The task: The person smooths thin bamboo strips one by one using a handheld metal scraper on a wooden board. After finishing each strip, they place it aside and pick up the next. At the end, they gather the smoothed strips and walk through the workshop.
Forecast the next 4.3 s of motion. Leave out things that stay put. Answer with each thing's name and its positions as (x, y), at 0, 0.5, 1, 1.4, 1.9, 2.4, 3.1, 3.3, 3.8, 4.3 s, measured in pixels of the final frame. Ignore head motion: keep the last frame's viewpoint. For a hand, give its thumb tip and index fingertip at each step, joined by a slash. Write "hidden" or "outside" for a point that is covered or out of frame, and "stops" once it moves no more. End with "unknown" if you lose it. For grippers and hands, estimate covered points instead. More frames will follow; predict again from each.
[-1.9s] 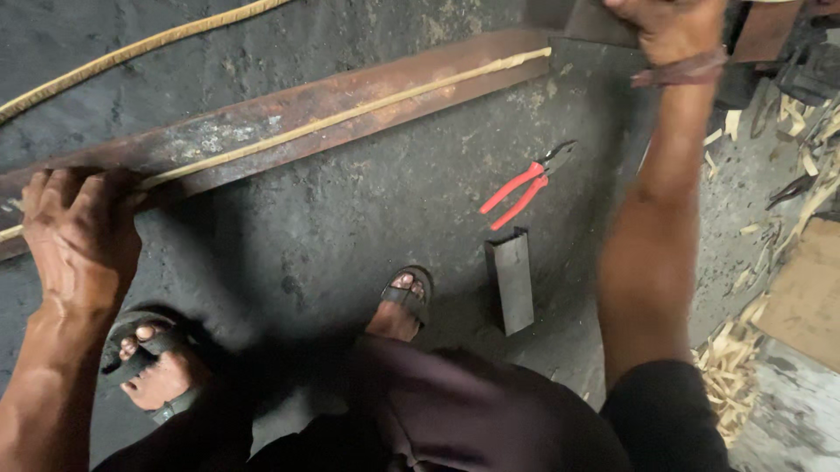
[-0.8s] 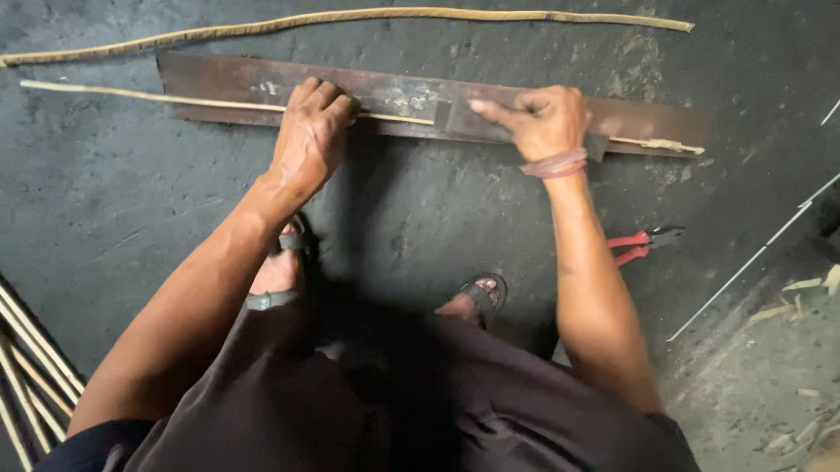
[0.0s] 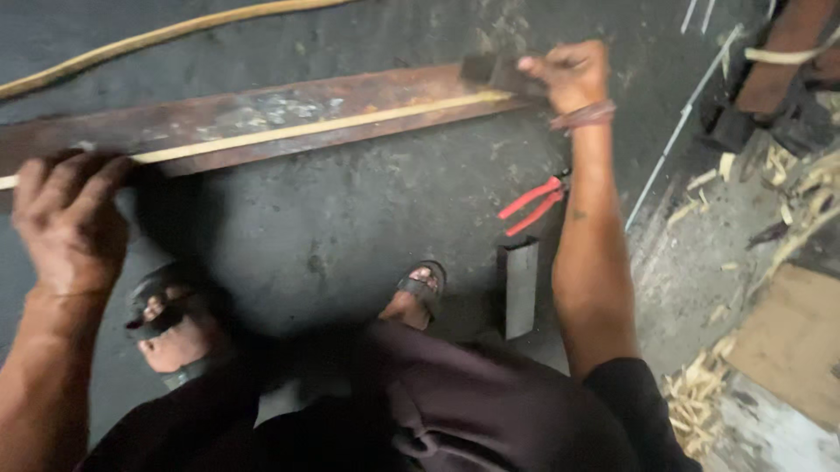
dark metal channel scraper: (514, 76) (522, 83) (499, 85) (454, 102) (354, 129) (264, 142) (303, 130) (326, 110) (265, 152) (123, 152)
pale thin bamboo strip: (217, 144) (221, 146) (195, 148) (247, 145) (240, 150) (233, 146) (227, 143) (302, 135) (265, 147) (253, 155)
left hand: (102, 188)/(126, 174) (99, 181)/(120, 166) (107, 192)/(121, 164) (248, 177)/(253, 151) (141, 194)/(146, 158) (64, 194)/(64, 171) (100, 196)/(94, 173) (177, 185)/(174, 167) outside/(9, 194) (4, 209)/(10, 197)
right hand: (520, 64)/(556, 84) (531, 74)/(571, 91) (507, 79)/(551, 94) (466, 85)/(516, 110) (332, 114)/(390, 129) (231, 127)/(297, 136) (286, 116)/(346, 128) (315, 98)/(384, 120) (238, 136)/(310, 145) (97, 139)/(187, 148)

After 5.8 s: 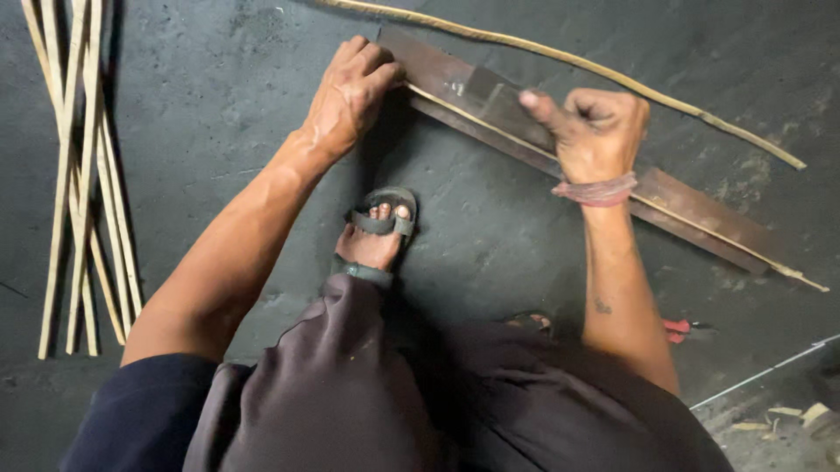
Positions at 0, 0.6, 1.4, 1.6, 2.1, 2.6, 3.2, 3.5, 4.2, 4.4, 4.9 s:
dark metal channel scraper: (525, 113) (497, 91) (592, 175) (610, 183) (712, 211) (812, 261) (778, 224) (682, 201) (533, 239) (530, 233) (545, 235)
pale thin bamboo strip: (591, 178) (575, 168) (590, 167) (623, 183) (557, 153) (549, 150) (522, 136) (522, 135) (452, 126) (246, 30) (70, 152)
left hand: (387, 83)/(401, 73) (388, 79)/(400, 72) (412, 83)/(418, 76) (477, 127)/(495, 116) (477, 129)/(502, 119) (449, 114)/(459, 115) (462, 113)/(468, 115) (466, 125)/(484, 112) (375, 125)/(382, 102) (145, 169)/(138, 143) (235, 68)/(230, 48)
right hand: (535, 90)/(585, 140) (496, 65)/(539, 119) (582, 157)/(626, 184) (583, 161)/(623, 186) (722, 197)/(733, 235) (825, 255)/(832, 264) (803, 214)/(811, 263) (692, 175)/(701, 210) (534, 220)/(557, 246) (525, 240)/(554, 252) (535, 241)/(557, 244)

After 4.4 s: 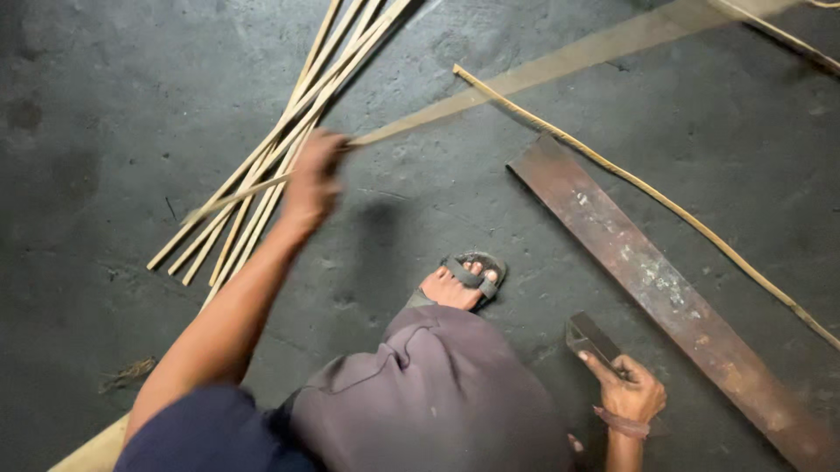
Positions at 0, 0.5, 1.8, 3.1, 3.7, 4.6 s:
dark metal channel scraper: (598, 346) (612, 356) (645, 391) (689, 401) outside (837, 439)
pale thin bamboo strip: (459, 102) (309, 134) stops
wavy yellow bamboo strip: (656, 193) (656, 193) (659, 296) (637, 272) (608, 244) (631, 256)
left hand: (342, 160)/(350, 142) (429, 122)/(435, 109) (633, 253)/(649, 255) (615, 230)/(615, 222) (582, 195)/(581, 189) (630, 237)/(635, 230)
right hand: (592, 351)/(617, 375) (600, 357)/(621, 369) (601, 350)/(626, 377) (661, 358)/(684, 399) outside outside

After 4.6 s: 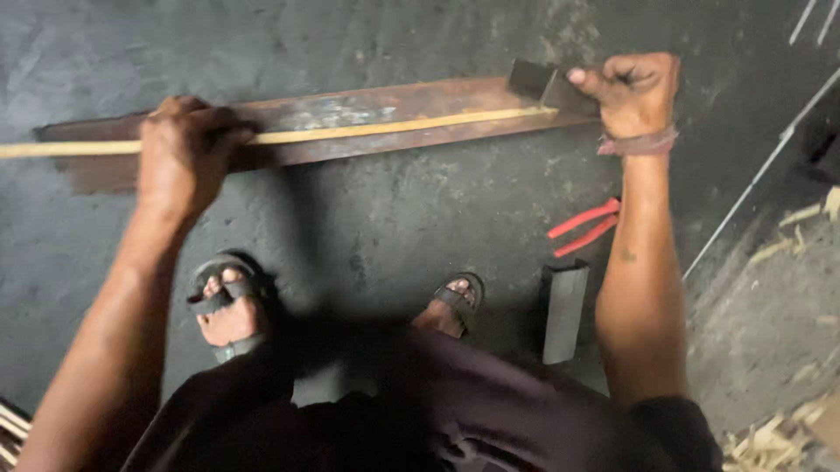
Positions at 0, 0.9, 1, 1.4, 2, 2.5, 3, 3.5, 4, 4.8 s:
dark metal channel scraper: (562, 89) (378, 140) (404, 135) (638, 62) (597, 73) (477, 82) (421, 137) (371, 133) (387, 111) (388, 241)
wavy yellow bamboo strip: (276, 138) (259, 140) (279, 137) (303, 140) (275, 140) (219, 136) (279, 141) (236, 150) (254, 155) (250, 121)
left hand: (236, 133)/(232, 121) (245, 142)/(230, 136) (248, 148)/(240, 142) (174, 179)/(178, 170) (152, 169)/(172, 152) (155, 177)/(167, 155) (195, 180)/(188, 169) (226, 174)/(224, 153) (234, 173)/(233, 160) (230, 150)/(225, 126)
right hand: (574, 66)/(617, 100) (366, 117)/(425, 135) (381, 115)/(437, 134) (649, 51)/(681, 80) (613, 48)/(658, 82) (483, 56)/(543, 80) (386, 85)/(414, 84) (377, 58)/(384, 46) (424, 48)/(414, 25) (388, 103)/(410, 80)

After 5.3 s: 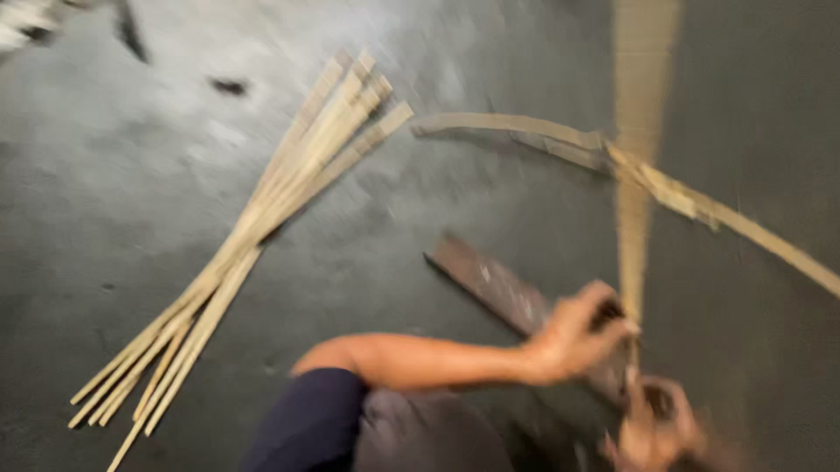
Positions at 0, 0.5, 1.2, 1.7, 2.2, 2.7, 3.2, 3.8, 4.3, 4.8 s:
dark metal channel scraper: (575, 425) (575, 425) (575, 425) (606, 439) (684, 412) (732, 408) outside (786, 460) (763, 441) (783, 451)
wavy yellow bamboo strip: (635, 249) (531, 310) (537, 303) (551, 311) (527, 307) (530, 311) (536, 330) (539, 321) (546, 324) (551, 324)
left hand: (634, 327)/(623, 311) (519, 338)/(536, 330) (532, 307)/(542, 305) (536, 307)/(553, 304) (518, 309)/(534, 310) (517, 302)/(522, 300) (504, 307)/(511, 302) (516, 307)/(525, 309) (521, 308)/(527, 310) (520, 309)/(538, 308)
right hand: (620, 403)/(631, 384) (665, 426)/(683, 426) (532, 460)/(574, 445) (572, 429)/(589, 450) (664, 413)/(680, 455) (734, 412)/(749, 464) outside (758, 444)/outside (762, 440)/outside (790, 449)/outside

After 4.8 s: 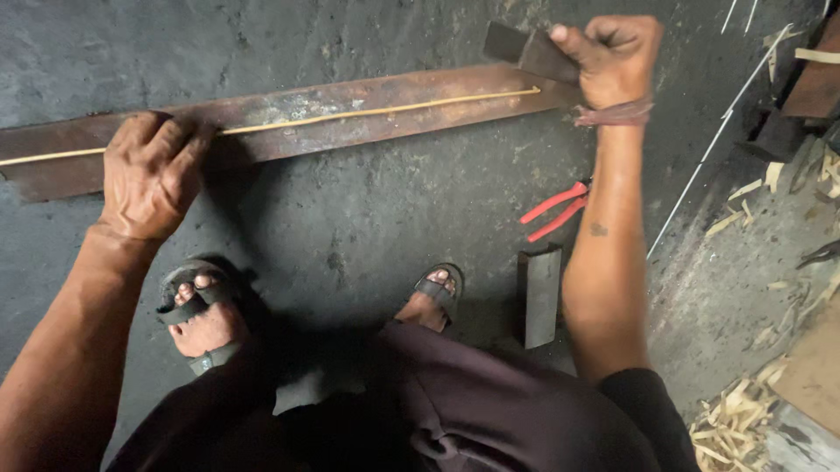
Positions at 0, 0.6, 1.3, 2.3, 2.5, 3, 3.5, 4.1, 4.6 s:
dark metal channel scraper: (545, 55) (484, 67) (410, 112) (569, 65) (496, 100) (576, 50) (412, 99) (412, 60) (435, 79)
wavy yellow bamboo strip: (249, 128) (220, 136) (190, 151) (249, 135) (245, 133) (256, 126) (168, 145) (116, 146) (169, 147)
left hand: (193, 155)/(208, 129) (197, 162)/(207, 132) (207, 172)/(216, 144) (199, 156)/(211, 131) (202, 154)/(212, 127) (236, 159)/(247, 132) (227, 163)/(233, 136) (136, 167)/(130, 149) (128, 179)/(129, 162)
right hand: (558, 31)/(604, 67) (505, 45)/(551, 85) (395, 81)/(459, 112) (573, 40)/(621, 66) (511, 67)/(549, 83) (588, 41)/(625, 59) (437, 78)/(472, 83) (420, 51)/(472, 76) (464, 71)/(503, 96)

